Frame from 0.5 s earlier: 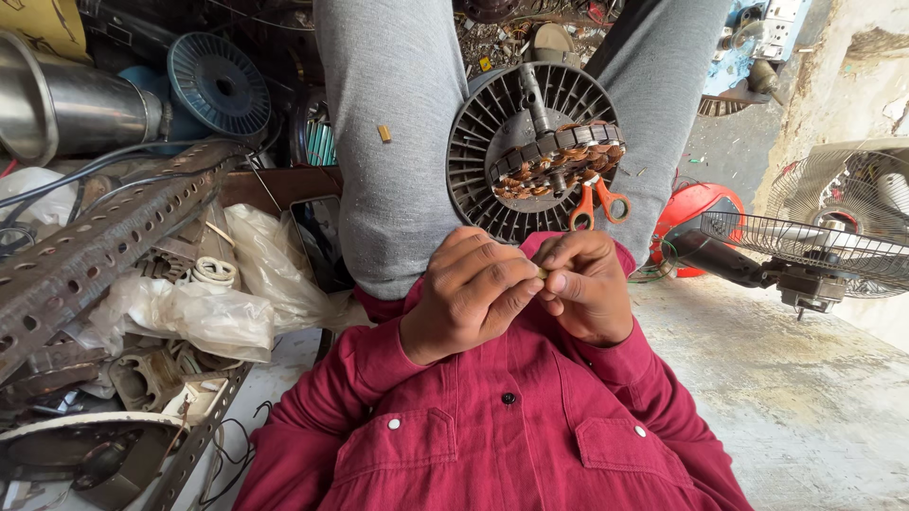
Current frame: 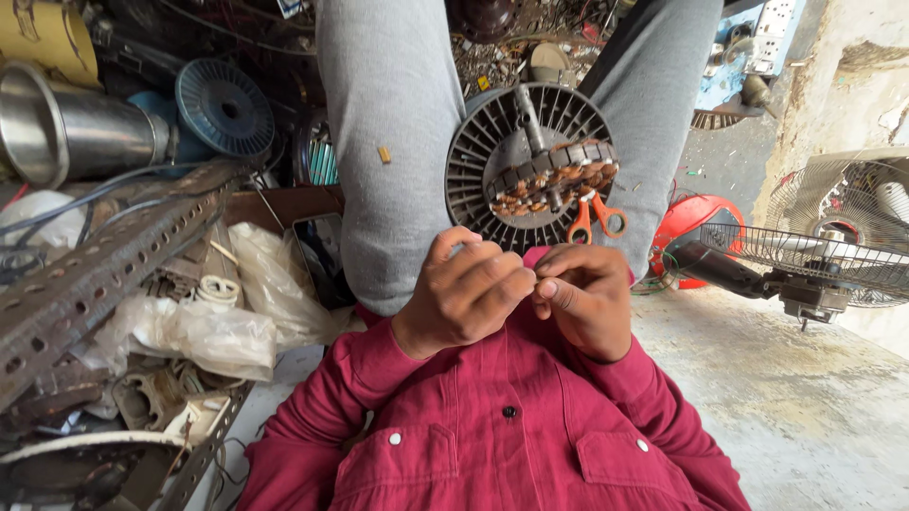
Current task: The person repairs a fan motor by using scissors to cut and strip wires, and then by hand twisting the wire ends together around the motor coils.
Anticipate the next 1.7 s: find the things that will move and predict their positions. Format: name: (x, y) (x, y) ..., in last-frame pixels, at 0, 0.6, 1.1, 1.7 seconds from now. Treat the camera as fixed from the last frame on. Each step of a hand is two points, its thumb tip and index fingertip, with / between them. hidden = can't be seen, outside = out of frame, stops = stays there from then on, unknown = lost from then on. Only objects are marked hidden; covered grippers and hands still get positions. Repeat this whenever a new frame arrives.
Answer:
fan motor stator with copper coils and shaft: (551, 177) (579, 158) (584, 150) (578, 157)
left hand: (531, 275)/(530, 272) (530, 154)/(547, 154) (527, 149)/(544, 149) (550, 169)/(537, 147)
right hand: (546, 284)/(547, 272) (560, 202)/(576, 194) (565, 196)/(574, 196) (561, 211)/(576, 205)

